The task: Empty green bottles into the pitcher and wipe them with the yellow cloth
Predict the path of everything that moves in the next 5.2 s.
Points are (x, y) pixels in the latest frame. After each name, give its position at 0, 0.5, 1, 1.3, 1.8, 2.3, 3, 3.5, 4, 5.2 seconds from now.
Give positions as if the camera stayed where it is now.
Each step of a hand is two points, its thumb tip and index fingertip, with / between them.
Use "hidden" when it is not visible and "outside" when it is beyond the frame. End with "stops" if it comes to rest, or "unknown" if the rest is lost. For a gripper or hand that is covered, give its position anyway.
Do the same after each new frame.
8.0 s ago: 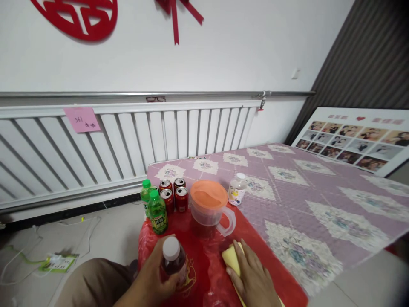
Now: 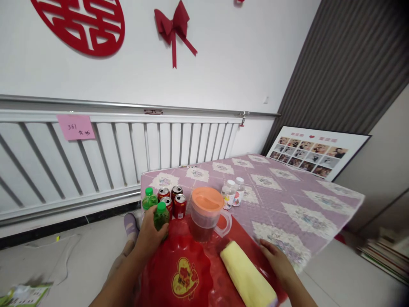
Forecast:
green plastic bottle: (162, 221) (173, 238) (184, 255) (185, 255) (186, 254) (189, 254) (187, 253) (186, 254) (185, 255) (181, 258)
green bottle cap: (162, 206) (173, 216) (186, 235) (186, 236) (187, 237) (188, 236) (186, 237) (186, 237) (185, 237) (219, 304)
left hand: (164, 221)/(157, 205) (174, 239)/(169, 214) (184, 261)/(181, 233) (184, 263)/(181, 233) (184, 262)/(184, 237) (184, 265)/(184, 234) (182, 263)/(182, 234) stops

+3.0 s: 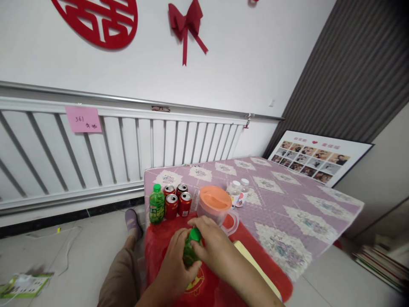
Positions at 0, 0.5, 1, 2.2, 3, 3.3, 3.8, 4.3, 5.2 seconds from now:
green plastic bottle: (191, 251) (191, 252) (190, 252) (185, 255) (188, 251) (189, 252) (192, 252) (195, 247) (198, 245)
green bottle cap: (195, 235) (195, 235) (194, 235) (224, 301) (227, 295) stops
clear pitcher with orange lid: (213, 209) (213, 209) (213, 209) (213, 209) (213, 209) (213, 212) (212, 211) (211, 211) (229, 238)
right hand: (196, 243)/(188, 226) (197, 241)/(188, 227) (193, 244)/(189, 219) (227, 305)/(219, 292) (241, 218)/(235, 216) (235, 212)/(226, 219) (229, 206)/(234, 222) (232, 198)/(239, 213) unknown

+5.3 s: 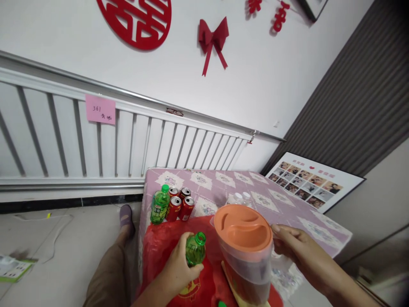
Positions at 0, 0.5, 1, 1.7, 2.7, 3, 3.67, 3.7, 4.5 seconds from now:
right hand: (270, 223)/(284, 246) (262, 221)/(279, 244) (258, 222)/(274, 241) (254, 224)/(275, 241) (250, 225)/(271, 237) (250, 224)/(269, 237) (250, 222)/(269, 235) (250, 222)/(269, 235) (245, 221)/(266, 233)

